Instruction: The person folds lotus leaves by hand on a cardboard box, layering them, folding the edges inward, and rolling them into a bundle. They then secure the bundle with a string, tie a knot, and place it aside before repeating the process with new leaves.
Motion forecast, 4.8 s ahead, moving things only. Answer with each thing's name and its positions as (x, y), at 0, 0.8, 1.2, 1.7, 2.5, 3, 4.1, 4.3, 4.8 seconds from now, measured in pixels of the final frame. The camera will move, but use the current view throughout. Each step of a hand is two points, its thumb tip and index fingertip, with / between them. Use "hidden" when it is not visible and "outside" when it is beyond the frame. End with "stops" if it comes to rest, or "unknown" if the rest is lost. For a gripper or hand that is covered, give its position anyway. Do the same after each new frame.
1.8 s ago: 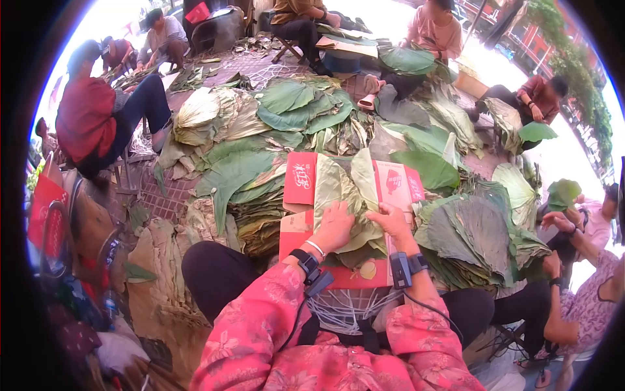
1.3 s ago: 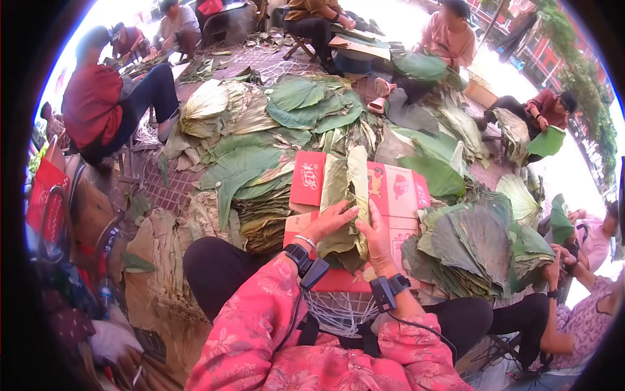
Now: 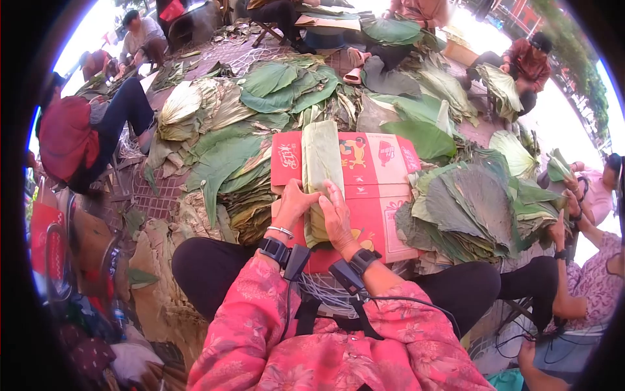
folded pale lotus leaf bundle: (322, 181) (309, 166) (299, 169) (289, 166) (358, 199) (354, 196) (339, 193) stops
white string: hidden hidden hidden (362, 202) (410, 196) (415, 192) (343, 185) (343, 179) (347, 185)
left hand: (319, 194)/(302, 186) (301, 176)/(301, 165) (287, 171)/(290, 160) (270, 164)/(295, 159) (342, 214)/(357, 213) (342, 209)/(347, 203) (335, 192)/(340, 188) (339, 189)/(345, 186) (349, 202)/(351, 197)
right hand: (323, 198)/(328, 182) (344, 290)/(347, 285) (334, 278)/(337, 274) (384, 218)/(386, 218) (421, 201)/(421, 209) (413, 201)/(412, 204) (343, 192)/(341, 194) (349, 190)/(345, 190) (350, 195)/(347, 189)

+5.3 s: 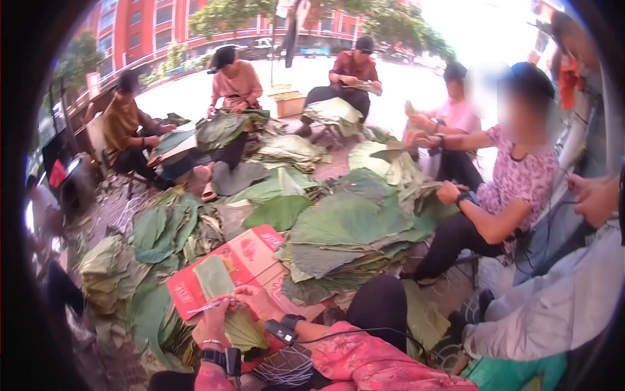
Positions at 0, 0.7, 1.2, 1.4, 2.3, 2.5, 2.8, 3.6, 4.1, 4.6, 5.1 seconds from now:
white string: (215, 305) (226, 306) (226, 310) (226, 310) (219, 308) (226, 302) (234, 303) (236, 291) (230, 301) (227, 300) (224, 304)
left hand: (227, 299)/(229, 297) (230, 303)/(228, 297) (228, 303)/(228, 300) (228, 303)/(227, 301) (227, 303)/(225, 303) (226, 306)/(223, 305) (224, 312)/(220, 312) (234, 301)/(233, 299) stops
right hand: (236, 295)/(235, 291) (238, 301)/(234, 298) (231, 306)/(226, 300) (233, 306)/(228, 301) (233, 301)/(234, 298) (234, 297)/(237, 295) (244, 297)/(247, 296) (243, 298)/(247, 298) (228, 293)/(229, 292) (237, 300)/(240, 300) (236, 306)/(238, 306)

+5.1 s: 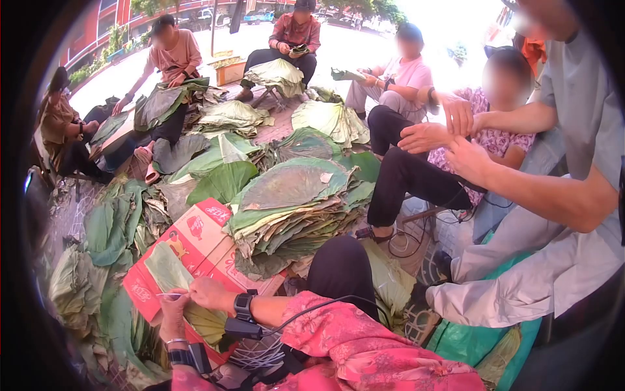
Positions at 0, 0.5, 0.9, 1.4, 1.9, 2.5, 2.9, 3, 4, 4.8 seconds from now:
white string: (181, 294) (180, 295) (180, 295) (185, 297) (185, 298) (189, 294) (189, 288) (186, 288) (191, 288) (198, 288)
left hand: (188, 295)/(185, 292) (187, 294)/(182, 291) (187, 292)/(183, 288) (187, 291)/(184, 290) (185, 291)/(182, 292) (183, 301)/(174, 296) (164, 283)/(149, 274) (178, 289)/(159, 278) (217, 319)/(197, 299) (209, 317)/(184, 300)
right hand: (193, 294)/(195, 294) (192, 288)/(194, 287) (193, 293)/(192, 290) (191, 292)/(192, 290) (187, 289)/(188, 290) (200, 283)/(202, 281) (205, 269)/(205, 262) (195, 261)/(191, 244) (175, 271)/(172, 251) (181, 290)/(176, 266)

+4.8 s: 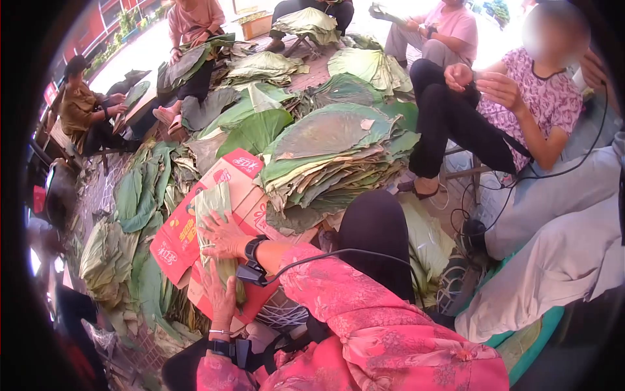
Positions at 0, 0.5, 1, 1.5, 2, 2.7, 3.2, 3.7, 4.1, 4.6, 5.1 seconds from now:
folded pale lotus leaf bundle: (219, 242) (227, 247) (226, 219) (413, 120) (417, 224) hidden hidden hidden hidden hidden hidden
white string: (225, 246) (230, 245) (230, 223) (422, 120) hidden hidden hidden hidden hidden hidden hidden
green and brown lotus leaves: (327, 134) (327, 134) (327, 134) (327, 134) (327, 134) (328, 131) (324, 130) (301, 89) (233, 171) (160, 193) (216, 233)
left hand: (235, 278)/(210, 260) (229, 267)/(224, 261) (219, 257)/(216, 243) (219, 264)/(218, 252) (235, 266)/(233, 256) (240, 268)/(238, 259) (249, 268)/(247, 260) (240, 263)/(241, 252) (182, 250)/(208, 229) (97, 271)/(116, 232) (170, 274)/(168, 268)
right hand: (206, 250)/(202, 225) (231, 249)/(240, 220) (231, 221)/(232, 218) (431, 116)/(421, 119) (412, 234)/(423, 225) (366, 140)/(351, 131) (357, 143)/(343, 143) (306, 52)/(293, 51) (221, 142)/(206, 153) (157, 198)/(146, 200) (241, 271)/(232, 269)

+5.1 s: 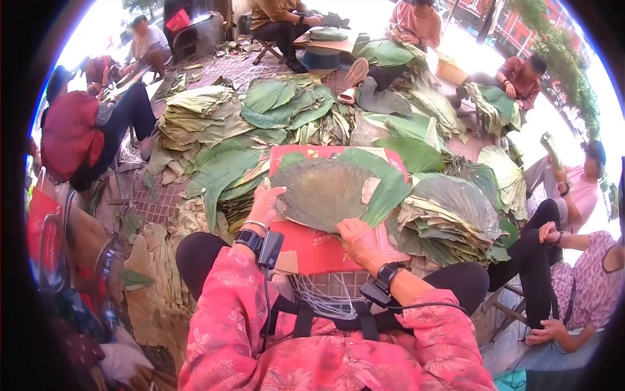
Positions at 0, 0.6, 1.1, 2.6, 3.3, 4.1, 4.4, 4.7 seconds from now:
green and brown lotus leaves: (337, 193) (325, 193) (332, 197) (375, 164) stops
gray-brown lotus leaf: (454, 200) (454, 200) (454, 200) (462, 195) (461, 192) (407, 195) (397, 134) (346, 174)
left hand: (284, 183)/(282, 177) (256, 180)/(262, 178) (264, 178)/(253, 179) (331, 210)/(321, 188) (326, 210)/(320, 194) (379, 181)/(382, 163) (347, 122)/(356, 114) (301, 179)/(313, 171)
right hand: (345, 237)/(340, 229) (368, 194)/(380, 188) (381, 202)/(387, 195) (483, 231)/(479, 223) (481, 214)/(480, 211) (439, 159)/(434, 161) (436, 129)/(434, 125) (373, 203)/(373, 197)

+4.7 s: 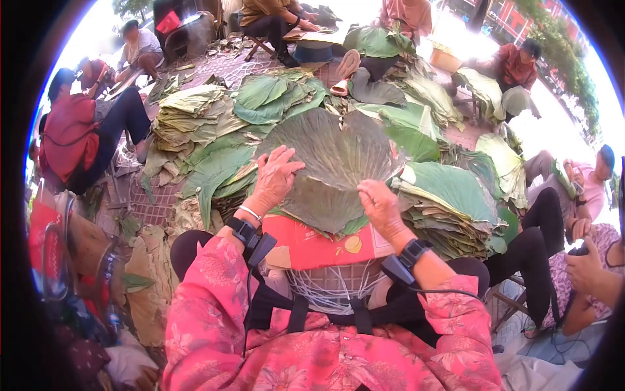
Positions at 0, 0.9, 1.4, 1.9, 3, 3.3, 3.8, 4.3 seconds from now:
gray-brown lotus leaf: (330, 166) (328, 183) (332, 185) (332, 185) (332, 185) hidden hidden hidden
green lotus leaf: (449, 191) (449, 191) (449, 187) (479, 165) (349, 143) (339, 179) stops
left hand: (289, 174)/(301, 165) (322, 221)/(315, 193) (321, 220)/(315, 192) (360, 189)/(345, 147) (289, 165)/(297, 156) (277, 199)/(286, 191) (316, 210)/(308, 187) (327, 241)/(338, 218)
right hand: (363, 195)/(362, 188) (351, 218)/(354, 196) (465, 218)/(466, 208) (506, 150)/(502, 147) (372, 194)/(373, 188) (350, 227)/(348, 220) (333, 225)/(337, 204) (348, 205)/(348, 199)

